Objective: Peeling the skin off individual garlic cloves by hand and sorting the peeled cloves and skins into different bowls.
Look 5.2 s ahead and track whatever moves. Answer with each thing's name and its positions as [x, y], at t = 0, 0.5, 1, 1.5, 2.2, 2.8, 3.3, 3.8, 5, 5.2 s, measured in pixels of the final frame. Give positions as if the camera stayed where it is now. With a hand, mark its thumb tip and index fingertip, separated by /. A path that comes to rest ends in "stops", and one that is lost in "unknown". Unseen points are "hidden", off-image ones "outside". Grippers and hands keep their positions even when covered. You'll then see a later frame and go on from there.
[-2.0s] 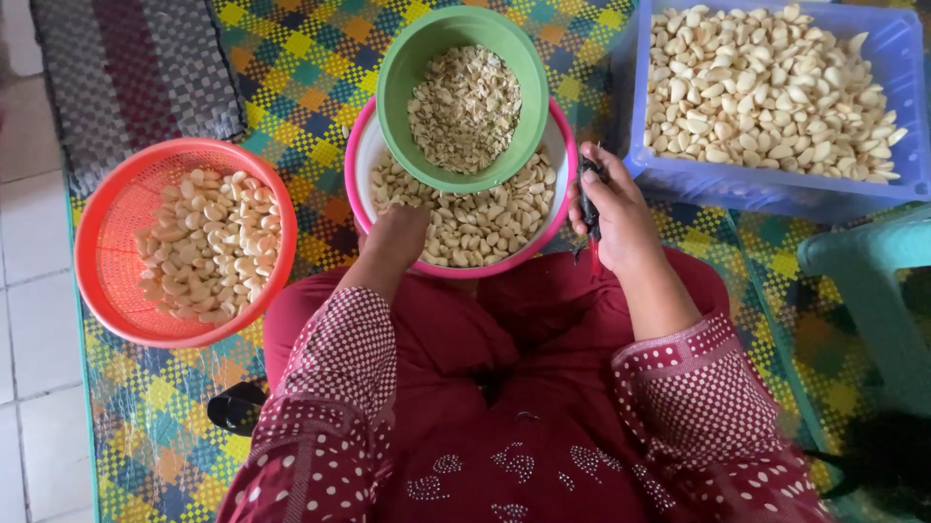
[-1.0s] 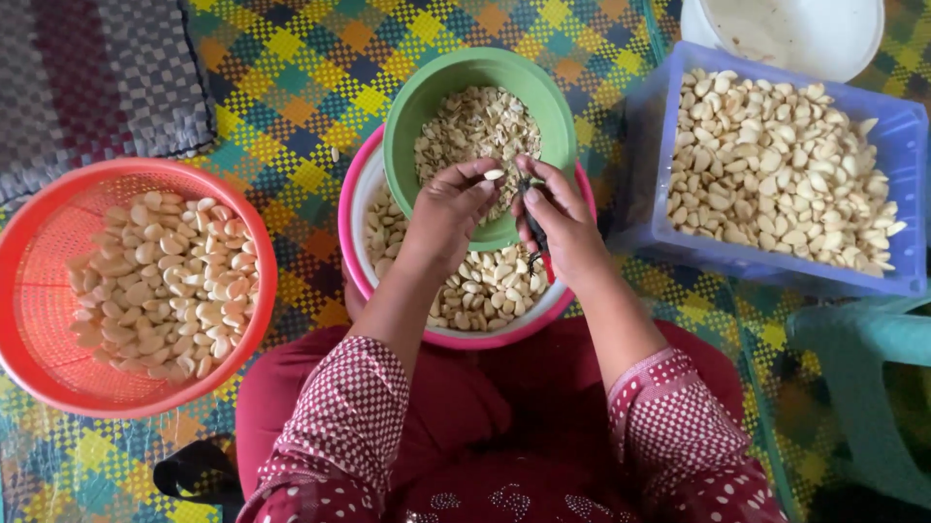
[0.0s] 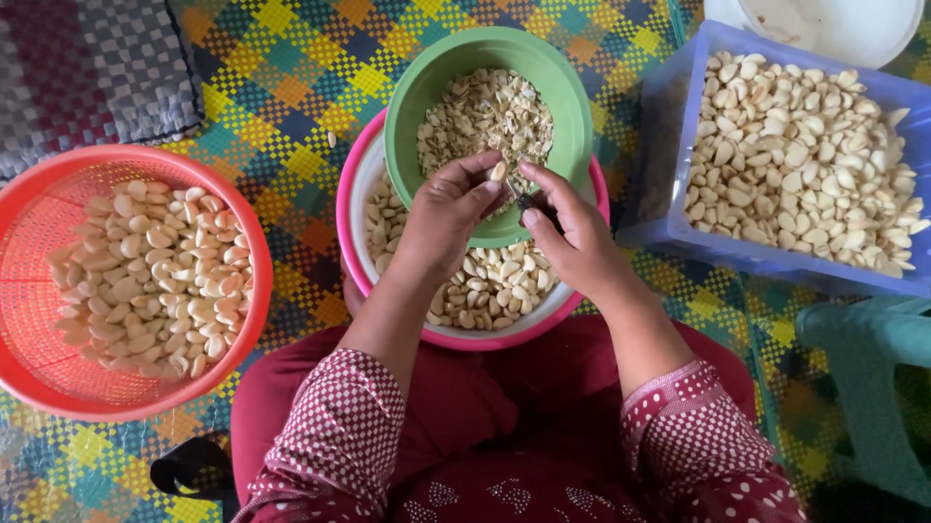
left hand: [497, 187]/[497, 154] [503, 192]/[508, 170] [502, 194]/[506, 177] [501, 196]/[505, 185] [495, 196]/[501, 181] [498, 197]/[499, 185] [479, 179]/[491, 162] [489, 186]/[494, 165] [500, 195]/[503, 175] [494, 191]/[497, 168]
right hand: [526, 207]/[519, 156] [523, 210]/[516, 156] [520, 213]/[512, 170] [521, 206]/[511, 177] [511, 214]/[504, 170] [513, 202]/[504, 172] [530, 194]/[525, 179] [509, 208]/[504, 159] [533, 189]/[526, 155] [539, 195]/[527, 160]

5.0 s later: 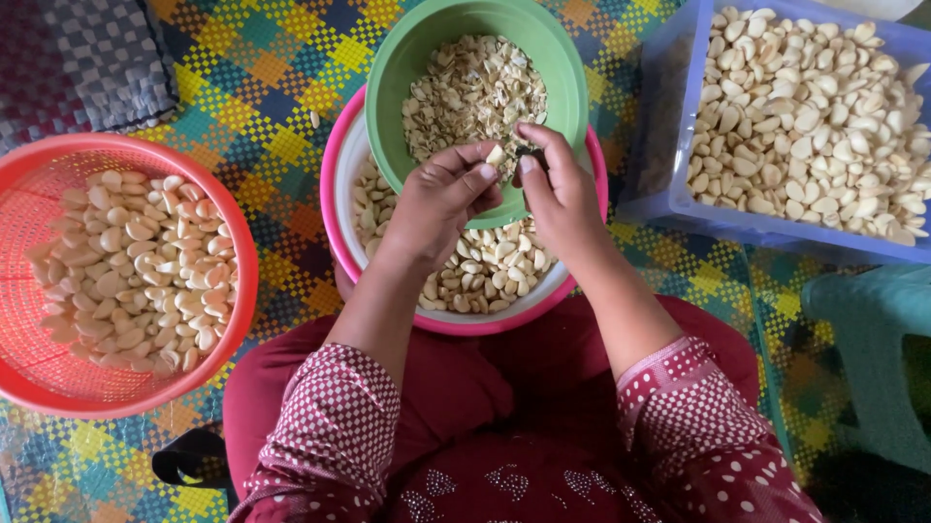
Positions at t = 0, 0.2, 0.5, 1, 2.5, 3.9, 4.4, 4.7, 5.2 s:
small black and red knife: [521, 163] [525, 166] [517, 179] [514, 176] [555, 140] [558, 151] [532, 154] [533, 159] [537, 145]
green plastic bowl: [477, 108] [477, 108] [477, 108] [477, 108] [479, 106] [503, 105] stops
garlic clove: hidden hidden hidden hidden hidden hidden [491, 161] [481, 148] [474, 140]
left hand: [492, 169]/[495, 147] [486, 166]/[488, 141] [482, 168]/[484, 151] [481, 174]/[487, 157] [161, 264]/[182, 225] [482, 201]/[475, 162] [496, 169]/[485, 139] [477, 164]/[474, 131] [472, 153]/[467, 122]
right hand: [526, 161]/[519, 126] [533, 168]/[520, 130] [521, 183]/[504, 144] [519, 179]/[503, 152] [552, 137]/[534, 104] [541, 163]/[555, 152] [525, 168]/[525, 131] [521, 170]/[522, 132] [541, 156]/[531, 128]

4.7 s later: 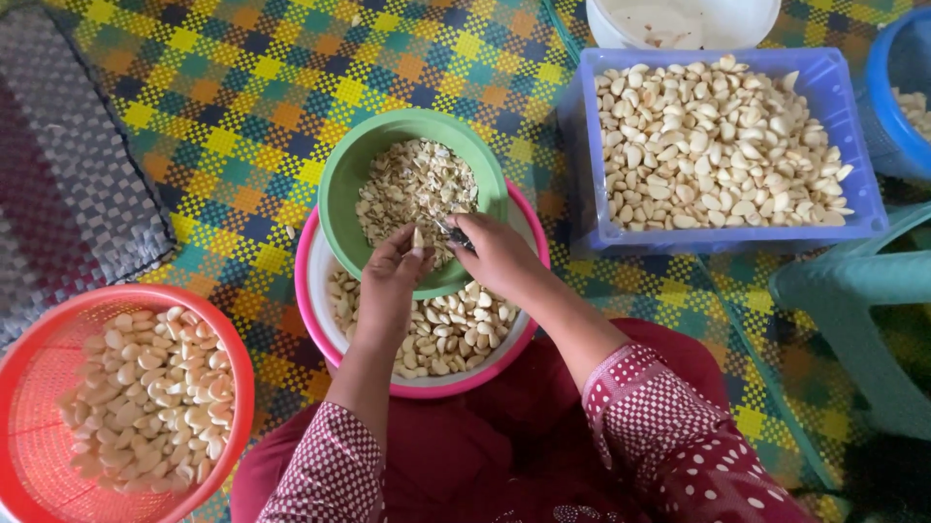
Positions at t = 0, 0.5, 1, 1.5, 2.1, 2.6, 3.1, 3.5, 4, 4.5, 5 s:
small black and red knife: [460, 238] [453, 228] [439, 245] [438, 243] [458, 227] [453, 236] [438, 251] [437, 253] [451, 233] [454, 227] [476, 222]
garlic clove: [417, 240] [408, 235] [416, 235] [418, 238] [415, 235] [419, 235] [408, 238] [416, 240] [416, 243] [370, 242] hidden
left hand: [415, 252]/[411, 227] [407, 246]/[400, 222] [418, 246]/[411, 220] [422, 249]/[416, 229] [411, 246]/[409, 224] [417, 251]/[411, 230] [403, 244]/[405, 224] [417, 254]/[415, 222] [417, 257]/[408, 220] [380, 257]/[363, 220] [267, 349]/[250, 319]
right hand: [451, 249]/[446, 220] [455, 236]/[447, 216] [437, 253]/[420, 223] [439, 251]/[420, 227] [454, 235]/[446, 216] [451, 241]/[433, 216] [442, 259]/[420, 230] [441, 261]/[419, 232] [451, 243]/[437, 213] [452, 234]/[447, 223] [460, 237]/[457, 220]

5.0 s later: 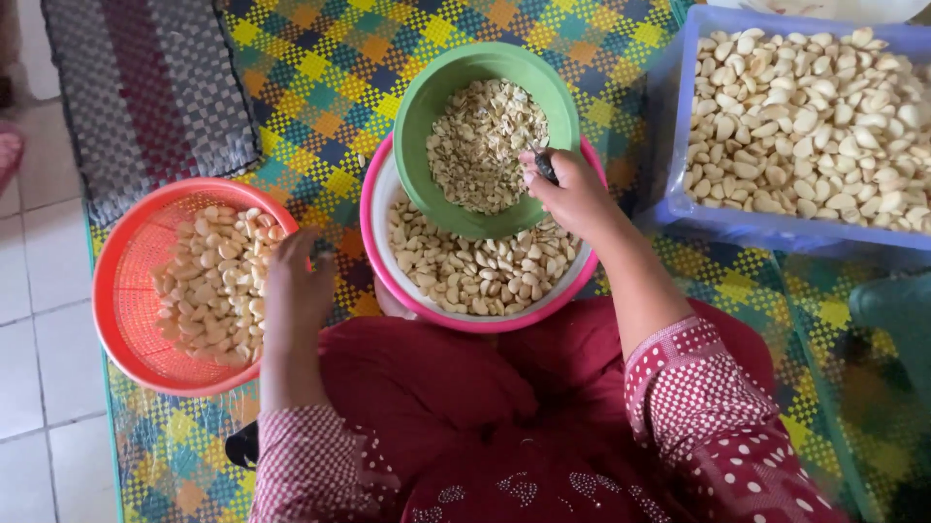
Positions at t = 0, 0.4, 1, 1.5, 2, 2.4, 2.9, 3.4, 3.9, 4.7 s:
small black and red knife: [544, 167] [559, 177] [556, 185] [556, 187] [552, 181] [551, 185] [549, 188] [547, 190] [543, 193] [530, 184]
left hand: [329, 258]/[319, 228] [448, 269]/[457, 256] [465, 279]/[469, 246] [468, 277]/[476, 246] [478, 276]/[479, 244] [469, 278]/[474, 241] [480, 267]/[476, 247] [488, 269]/[494, 245] [482, 265]/[483, 261] [466, 190]/[462, 169]
right hand: [525, 178]/[526, 163] [554, 186]/[552, 164] [553, 193]/[549, 167] [554, 196]/[549, 170] [551, 196]/[547, 169] [548, 199]/[544, 171] [549, 200]/[547, 174] [546, 203]/[544, 177] [543, 206]/[540, 181] [524, 192]/[517, 175]

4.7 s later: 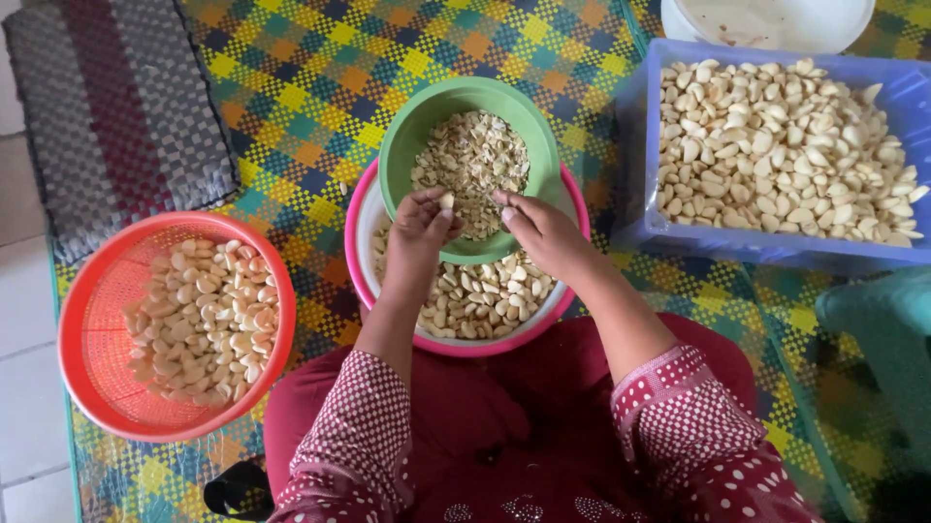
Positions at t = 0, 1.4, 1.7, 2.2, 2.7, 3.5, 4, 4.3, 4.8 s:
small black and red knife: [508, 208] [499, 199] [493, 211] [481, 219] [493, 217] [480, 221] [503, 210] [486, 221] [481, 218]
garlic clove: [447, 200] [467, 208] [458, 203] [458, 205] [457, 204] [456, 209] [453, 210] [458, 208] [462, 206]
left hand: [444, 213]/[439, 191] [463, 217]/[466, 201] [453, 209]/[455, 195] [456, 211]/[454, 200] [453, 209]/[452, 196] [458, 214]/[452, 198] [441, 208]/[458, 195] [446, 210]/[460, 194] [458, 212]/[465, 201]
right hand: [502, 215]/[494, 198] [495, 206]/[488, 183] [483, 217]/[477, 186] [474, 223]/[463, 193] [489, 222]/[482, 185] [479, 226]/[470, 184] [497, 213]/[493, 174] [480, 226]/[467, 194] [475, 222]/[464, 195]

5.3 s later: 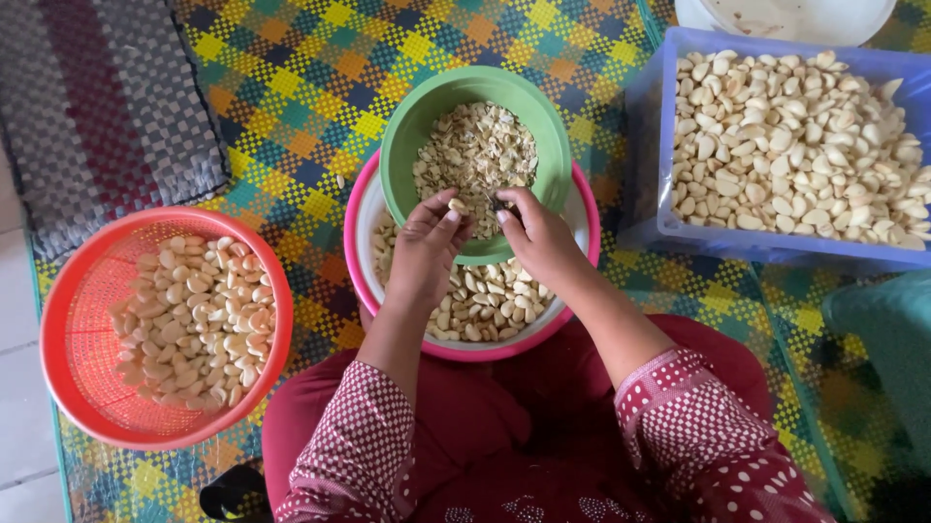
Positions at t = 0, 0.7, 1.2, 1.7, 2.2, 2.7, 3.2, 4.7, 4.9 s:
small black and red knife: [503, 206] [481, 222] [491, 213] [478, 224] [486, 226] [477, 226] stops
right hand: [500, 218]/[493, 195] [481, 231]/[468, 196] [494, 221]/[484, 202] [478, 235]/[467, 198] [485, 234]/[478, 204] [477, 232]/[463, 198] [481, 230]/[471, 205] [482, 229]/[469, 194] [482, 228]/[470, 193]

